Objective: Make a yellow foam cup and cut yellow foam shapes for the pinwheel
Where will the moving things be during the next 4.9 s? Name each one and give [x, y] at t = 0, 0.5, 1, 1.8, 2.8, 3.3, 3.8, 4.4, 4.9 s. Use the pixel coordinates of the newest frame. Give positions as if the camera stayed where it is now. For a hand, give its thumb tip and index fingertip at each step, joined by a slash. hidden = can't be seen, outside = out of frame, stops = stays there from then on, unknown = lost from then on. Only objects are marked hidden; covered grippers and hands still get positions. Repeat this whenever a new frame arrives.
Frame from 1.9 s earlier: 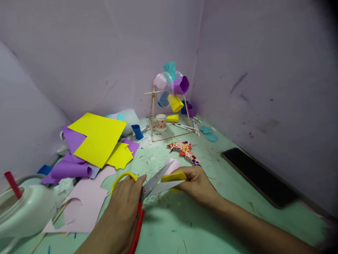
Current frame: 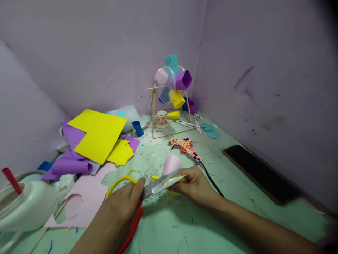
scissors with red and yellow handles: [145, 192] hidden hidden [145, 190] [146, 189] [120, 172] [107, 177] [106, 180] [106, 180]
yellow foam cup: [175, 183] [173, 181] [174, 179] [174, 186] [173, 188] [171, 184] [167, 186] [155, 194] [158, 196]
right hand: [167, 189]/[164, 187] [167, 185]/[167, 184] [166, 187]/[163, 183] [165, 189]/[162, 186] [164, 189]/[161, 184] [164, 187]/[165, 185] [165, 187]/[159, 184] [159, 212]/[151, 172] [160, 214]/[152, 180]

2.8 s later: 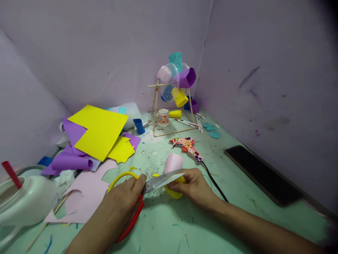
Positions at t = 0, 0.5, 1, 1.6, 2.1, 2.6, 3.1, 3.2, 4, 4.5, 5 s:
scissors with red and yellow handles: [146, 187] [120, 169] [108, 174] [107, 176] stops
yellow foam cup: [175, 187] [172, 182] [168, 184] [157, 192] [160, 194] [155, 198] [153, 203] [154, 203] [160, 178] [159, 180] [133, 175]
left hand: [133, 193]/[147, 180] [117, 179]/[123, 168] [112, 174]/[108, 163] [166, 202]/[156, 173] [169, 203]/[163, 179] [160, 215]/[161, 180] [156, 198]/[166, 192] [157, 198]/[165, 196] [142, 187]/[140, 190] [146, 187]/[142, 184] [142, 182]/[140, 182]
right hand: [166, 187]/[162, 182] [166, 186]/[166, 184] [167, 185]/[160, 182] [161, 210]/[152, 170] [162, 213]/[154, 178] [171, 204]/[169, 184] [167, 202]/[161, 199] [166, 205]/[164, 210] [171, 172]/[168, 178] [169, 174]/[169, 182] [177, 165]/[176, 164]

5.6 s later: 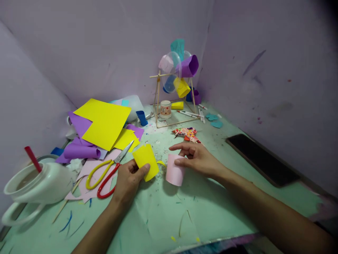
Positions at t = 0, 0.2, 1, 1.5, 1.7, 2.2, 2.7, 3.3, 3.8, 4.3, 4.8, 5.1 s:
yellow foam cup: [146, 162] [151, 169] [157, 170] [156, 170] [157, 170] [153, 167] [146, 160] [157, 169] [155, 167] [153, 170] [165, 187] [164, 191]
pink foam cup: [175, 170] [174, 173] [173, 174] [174, 174] [176, 171] [169, 151] [167, 150] stops
left hand: [153, 164]/[150, 167] [156, 170]/[155, 173] [158, 171]/[156, 179] [161, 175]/[160, 179] [165, 178]/[162, 181] [161, 171]/[158, 176] [154, 167]/[152, 169] [160, 179]/[162, 167] [159, 174]/[159, 180] [144, 167]/[147, 155] [153, 176]/[159, 177] [156, 176]/[160, 180]
right hand: [174, 160]/[168, 150] [172, 162]/[166, 154] [171, 160]/[164, 149] [171, 163]/[165, 146] [173, 166]/[166, 149] [174, 146]/[169, 135] [155, 156]/[154, 141] [150, 190]/[151, 155] [163, 155]/[156, 149] [163, 165]/[165, 170] [164, 173]/[164, 179] [163, 176]/[165, 183]

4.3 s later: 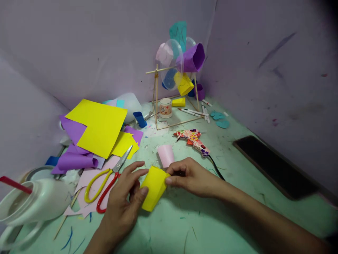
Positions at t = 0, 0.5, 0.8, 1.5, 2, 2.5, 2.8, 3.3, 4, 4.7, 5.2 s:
yellow foam cup: [154, 188] [168, 209] [167, 212] [167, 217] [161, 198] [161, 195] [161, 196] [160, 215] [159, 189] [158, 187] [159, 198]
left hand: [143, 185]/[146, 170] [154, 195]/[161, 196] [158, 194]/[162, 199] [158, 198]/[161, 206] [148, 187]/[148, 194] [149, 186]/[150, 192] [148, 187]/[150, 191] [149, 206]/[160, 210] [168, 206]/[159, 173] [164, 195]/[160, 175] [153, 182]/[157, 172]
right hand: [165, 182]/[168, 187] [166, 191]/[166, 198] [166, 194]/[168, 202] [165, 200]/[167, 207] [155, 210]/[154, 187] [158, 202]/[159, 199] [158, 190]/[149, 176] [169, 226]/[167, 220] [161, 204]/[160, 201] [161, 189]/[160, 192] [163, 191]/[162, 198]

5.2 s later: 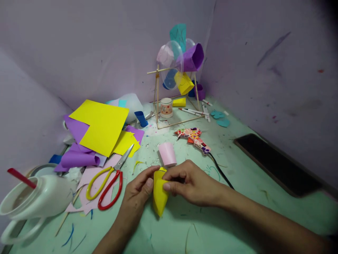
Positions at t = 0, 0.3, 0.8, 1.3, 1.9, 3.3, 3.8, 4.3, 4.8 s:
yellow foam cup: [160, 193] [167, 201] [177, 210] [160, 180] [159, 176] [158, 178] [159, 184] [159, 189] [159, 189]
floral patterned glue gun: [193, 138] [193, 138] [193, 138] [193, 138] [193, 138] [192, 127] [186, 155] [183, 164] [182, 166]
left hand: [154, 177]/[158, 168] [158, 185]/[160, 186] [163, 192]/[165, 198] [147, 180]/[147, 184] [150, 181]/[147, 176] [153, 183]/[152, 184] [150, 181]/[154, 181] [152, 181]/[154, 185] [152, 182]/[155, 185]
right hand: [164, 186]/[163, 193] [167, 186]/[166, 196] [173, 196]/[170, 205] [160, 199]/[155, 166] [159, 180]/[153, 169] [196, 145]/[195, 139] [196, 172]/[181, 152] [191, 178]/[176, 165] [190, 179]/[178, 172]

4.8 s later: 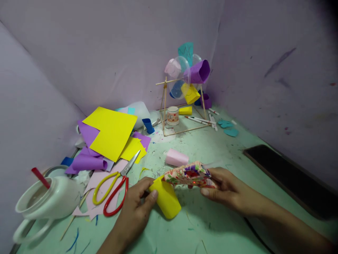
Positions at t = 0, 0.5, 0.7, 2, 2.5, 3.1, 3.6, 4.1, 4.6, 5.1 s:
yellow foam cup: [166, 198] [166, 198] [166, 198] [166, 198] [165, 195] [174, 199] [176, 200] [176, 198] [173, 198] [174, 199]
floral patterned glue gun: [190, 175] [190, 176] [190, 176] [191, 177] [206, 144] [209, 149] stops
left hand: [159, 189]/[161, 193] [159, 189]/[161, 193] [160, 189]/[161, 193] [160, 189]/[161, 193] [158, 188]/[158, 192] [164, 190]/[168, 196] [167, 193]/[171, 194] [166, 193]/[169, 199] stops
right hand: [199, 189]/[185, 181] [200, 191]/[193, 189] [199, 191]/[191, 186] [200, 191]/[203, 195] [207, 159]/[210, 161] [192, 169]/[187, 163] [175, 196]/[168, 184] [180, 194]/[170, 195] [183, 203]/[163, 184] [184, 204]/[163, 190]

